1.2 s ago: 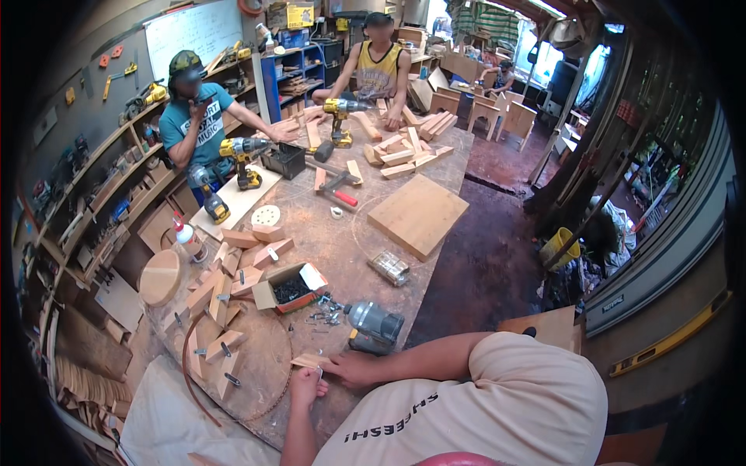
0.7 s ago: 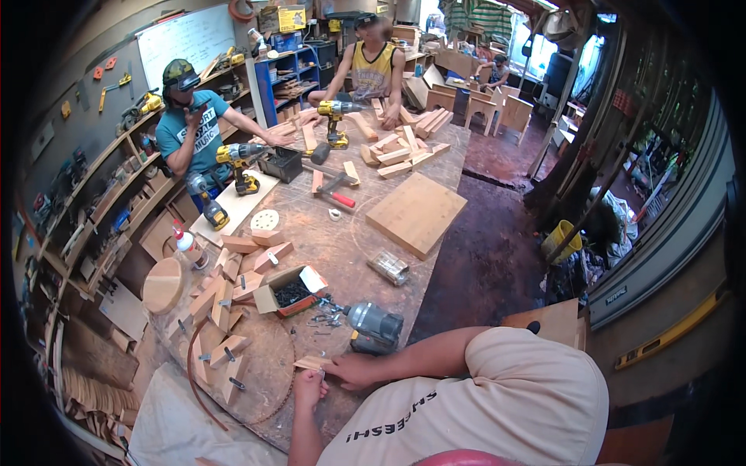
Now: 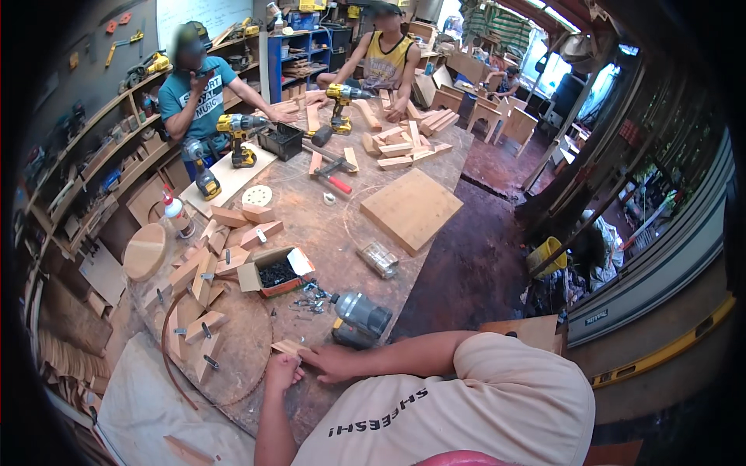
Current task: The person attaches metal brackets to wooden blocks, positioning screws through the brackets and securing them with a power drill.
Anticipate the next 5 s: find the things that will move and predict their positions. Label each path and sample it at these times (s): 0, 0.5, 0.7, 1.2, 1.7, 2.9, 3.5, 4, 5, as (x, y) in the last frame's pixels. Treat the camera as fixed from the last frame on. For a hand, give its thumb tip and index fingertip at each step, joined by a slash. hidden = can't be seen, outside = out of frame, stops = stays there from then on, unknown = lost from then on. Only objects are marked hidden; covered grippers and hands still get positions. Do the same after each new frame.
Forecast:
grey cordless impact driver: (360, 318) (360, 318) (360, 318) (360, 318) (360, 318) (360, 319) (365, 316) (358, 314) (325, 314)
black screw: hidden hidden hidden hidden hidden hidden hidden (287, 293) (309, 341)
left hand: (297, 355)/(298, 361) (298, 351)/(298, 360) (299, 350)/(298, 361) (300, 350)/(298, 361) (299, 350)/(298, 359) (275, 345)/(282, 361) (291, 282)/(293, 265) (280, 294)/(283, 287) (296, 346)/(304, 339)
right hand: (322, 375)/(300, 349) (321, 373)/(301, 345) (321, 374)/(302, 345) (321, 374)/(301, 345) (320, 372)/(300, 344) (365, 336)/(366, 316) (353, 326)/(352, 307) (350, 324)/(342, 306) (322, 337)/(327, 325)

